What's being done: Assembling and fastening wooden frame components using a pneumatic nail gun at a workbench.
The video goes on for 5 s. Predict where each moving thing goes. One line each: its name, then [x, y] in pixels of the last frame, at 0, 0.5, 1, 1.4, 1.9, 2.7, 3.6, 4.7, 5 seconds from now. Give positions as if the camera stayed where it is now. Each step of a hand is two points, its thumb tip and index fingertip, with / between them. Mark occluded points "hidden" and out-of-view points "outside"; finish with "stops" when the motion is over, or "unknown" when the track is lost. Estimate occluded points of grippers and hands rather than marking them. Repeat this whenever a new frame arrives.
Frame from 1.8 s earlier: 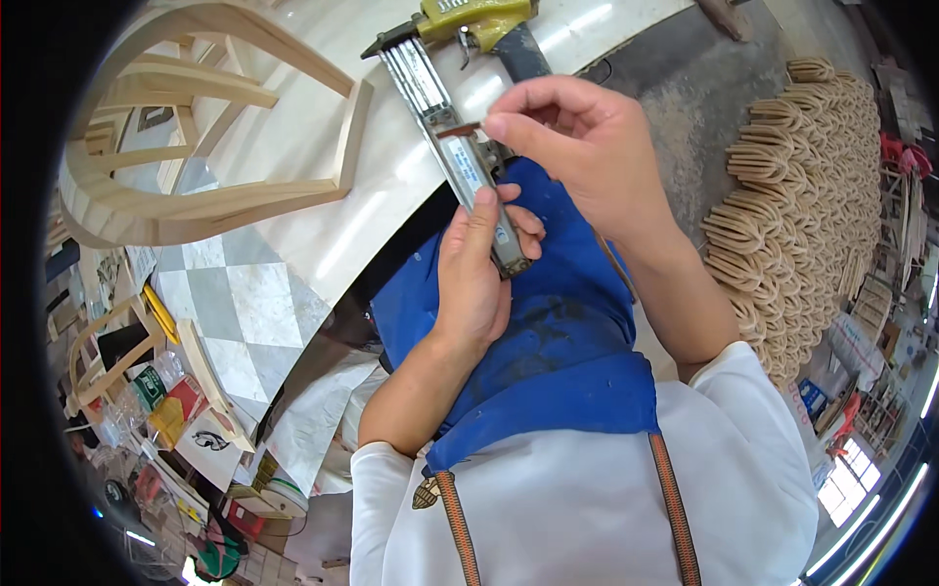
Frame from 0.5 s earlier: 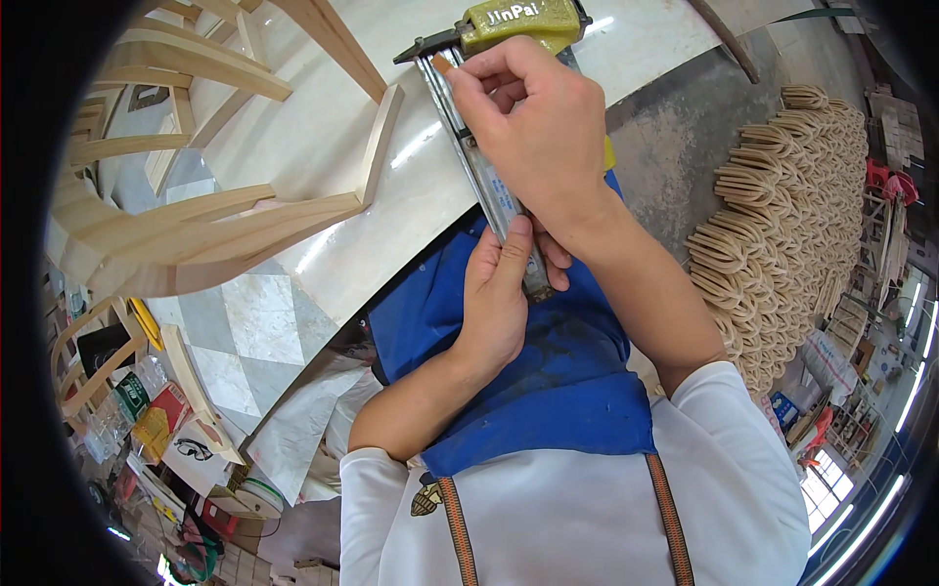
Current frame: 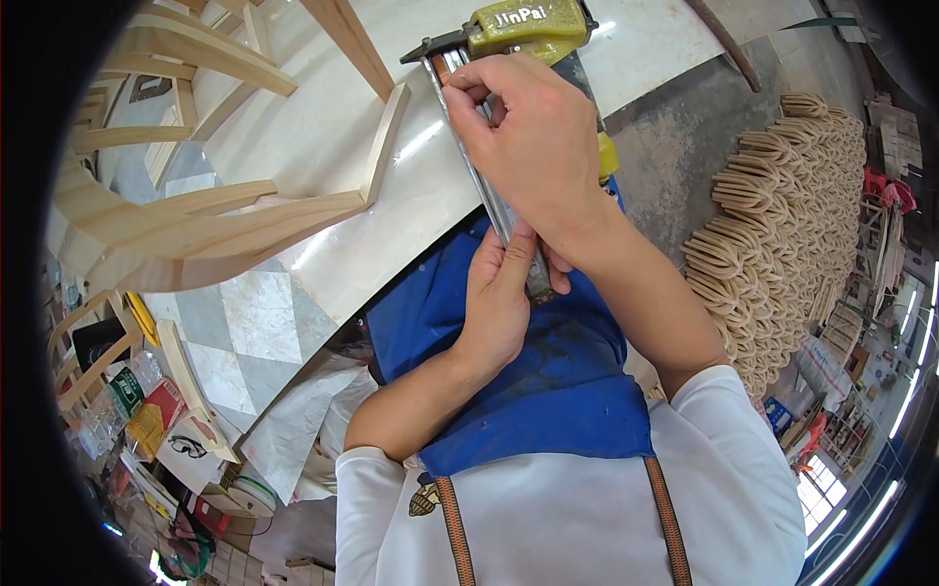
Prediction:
yellow pneumatic nail gun: [525, 32] [523, 35] [522, 33] [527, 64] [572, 108] [573, 150] [575, 149] [582, 114] [555, 117]
copper-coloured nail strip: [442, 70] [452, 93] [444, 86] [447, 91] [489, 122] hidden hidden hidden hidden
curved wooden frame: [198, 183] [198, 183] [198, 183] [198, 183] [198, 183] [198, 183] [172, 176] [172, 189] [189, 222]
left hand: [518, 220]/[552, 225] [521, 219]/[553, 226] [520, 220]/[554, 228] [521, 223]/[555, 232] [557, 285]/[555, 259] [532, 319]/[517, 245] [369, 203]/[335, 153] [375, 209]/[355, 159] [376, 209]/[363, 158]
right hand: [460, 100]/[470, 99] [480, 107]/[478, 92] [466, 106]/[449, 80] [589, 89]/[592, 56] [602, 123]/[565, 142] [591, 168]/[554, 195] [594, 174]/[549, 168] [562, 138]/[513, 120] [541, 130]/[494, 115]

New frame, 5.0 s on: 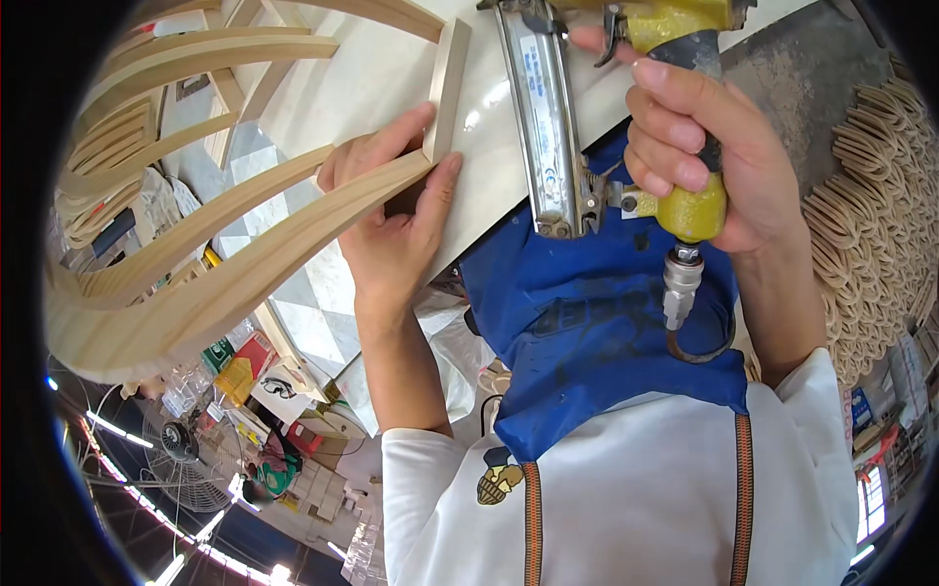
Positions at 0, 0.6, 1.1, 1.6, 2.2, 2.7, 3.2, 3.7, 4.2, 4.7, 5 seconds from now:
yellow pneumatic nail gun: [660, 51] [642, 63] [679, 97] [656, 143] [640, 143] [611, 157] stops
curved wooden frame: [227, 227] [239, 246] [240, 238] [231, 213] [223, 212] [232, 211] [238, 208] [240, 213] [240, 214] [232, 212] [232, 216]
short wooden crossbar: [448, 89] [446, 90] [449, 93] [445, 93] [440, 98] [440, 104] stops
left hand: [458, 161]/[432, 108] [462, 161]/[433, 112] [459, 161]/[433, 114] [443, 160]/[425, 111] stops
right hand: [644, 68]/[582, 48] [615, 68]/[539, 54] [674, 83]/[706, 141] [652, 216]/[596, 158] [636, 183]/[595, 153] [597, 188]/[549, 177] [594, 185]/[545, 173] [592, 187]/[544, 173] [590, 185]/[546, 179] [604, 196]/[551, 187] [597, 205]/[545, 195]

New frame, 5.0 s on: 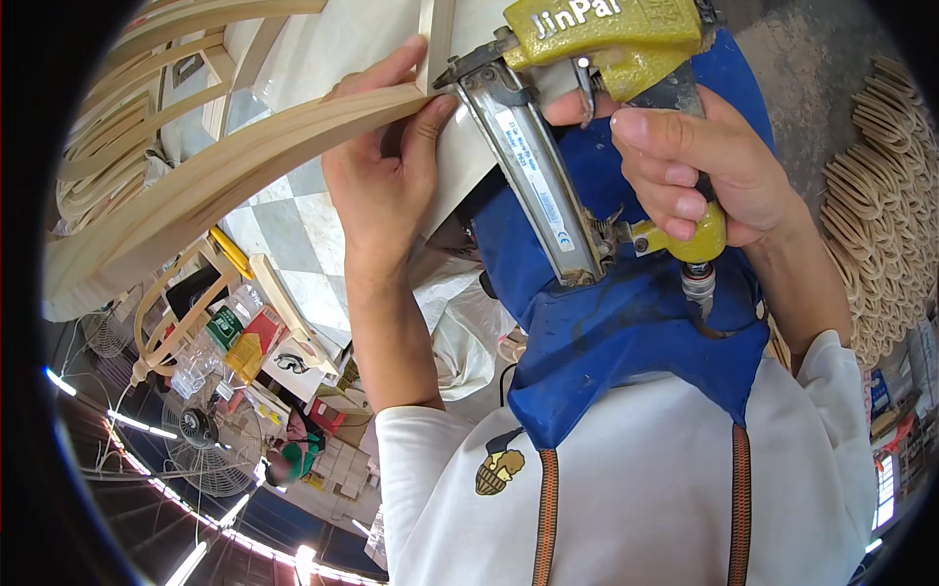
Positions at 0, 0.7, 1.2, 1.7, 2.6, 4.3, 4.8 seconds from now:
yellow pneumatic nail gun: [624, 76] [753, 76] [651, 60] [621, 52] [645, 36] [645, 17] [652, 15]
curved wooden frame: [220, 176] [196, 144] [181, 140] [183, 121] [198, 89] hidden [215, 70]
short wooden crossbar: [436, 40] [444, 49] [438, 62] [439, 50] [444, 46] hidden [448, 34]
left hand: [445, 101]/[422, 53] [420, 131]/[410, 79] [368, 46]/outside [415, 10]/outside [426, 2]/outside unknown
right hand: [620, 123]/[560, 122] [725, 117]/[677, 23] [715, 68]/[648, 0] [657, 83]/[604, 21] [661, 66]/[616, 18] [675, 32]/[638, 4] [670, 31]/[633, 2]

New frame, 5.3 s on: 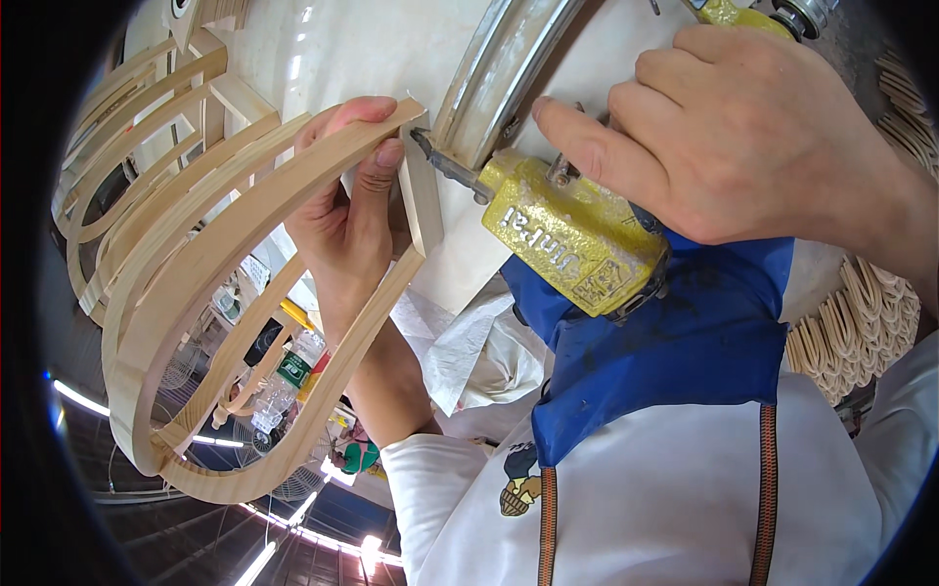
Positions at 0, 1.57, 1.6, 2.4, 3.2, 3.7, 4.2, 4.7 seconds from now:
yellow pneumatic nail gun: [575, 208] hidden hidden outside stops
curved wooden frame: [249, 286] [285, 268] [284, 267] [351, 178] [291, 190] [289, 189] [258, 126] [261, 178]
short wooden crossbar: [420, 185] [432, 164] [435, 162] [366, 252] [360, 250] [393, 207] [399, 173] [408, 238]
left hand: [395, 144]/[390, 110] [455, 212]/[431, 213] [457, 207]/[434, 209] [455, 286]/[416, 288] [455, 253]/[409, 239] [432, 287]/[388, 286] [456, 288]/[424, 291] [270, 213]/[249, 204]
right hand: [632, 120]/[595, 100] outside outside [447, 131]/[407, 102] [479, 111]/[441, 87] [492, 102]/[457, 45] [512, 62]/[475, 38] [493, 172]/[465, 157]

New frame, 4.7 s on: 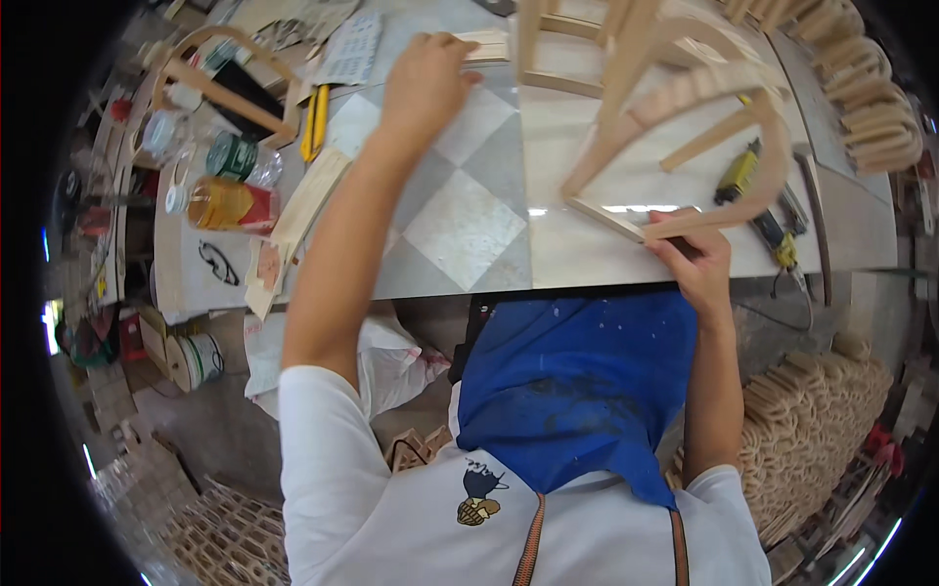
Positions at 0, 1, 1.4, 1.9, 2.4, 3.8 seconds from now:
curved wooden frame: [690, 139] [557, 84] [557, 84] [551, 93] [536, 103] [543, 120]
short wooden crossbar: [481, 51] [479, 245] [673, 316] [685, 246] [636, 216] [633, 221]
left hand: [463, 71]/[471, 48] [470, 261]/[485, 238] [639, 318]/[662, 301] [612, 245]/[614, 192] [615, 245]/[623, 200] [620, 245]/[633, 211]
right hand: [651, 244]/[650, 227] [685, 244]/[676, 219] [666, 329]/[672, 306] [701, 242]/[705, 225] [649, 215]/[647, 213] [644, 204]/[638, 206]

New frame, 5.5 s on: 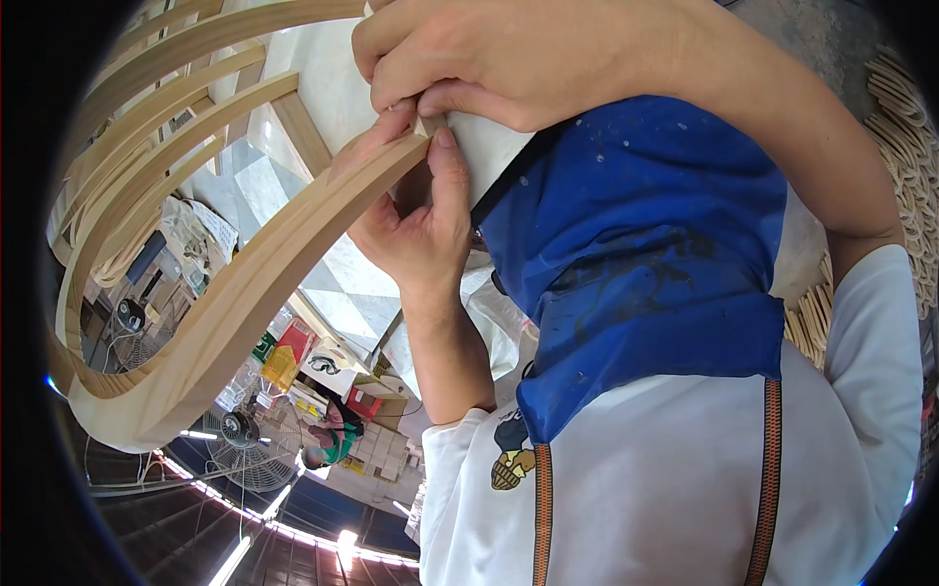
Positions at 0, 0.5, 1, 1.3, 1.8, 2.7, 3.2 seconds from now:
yellow pneumatic nail gun: hidden hidden hidden [767, 49] [618, 99] [600, 108] [602, 106]
curved wooden frame: [235, 249] [237, 236] [220, 222] [217, 211] [244, 220] [248, 216] hidden
short wooden crossbar: [423, 117] [416, 50] [405, 60] [407, 62] [406, 61] [401, 69] hidden
right hand: [416, 87]/[420, 93] outside unknown

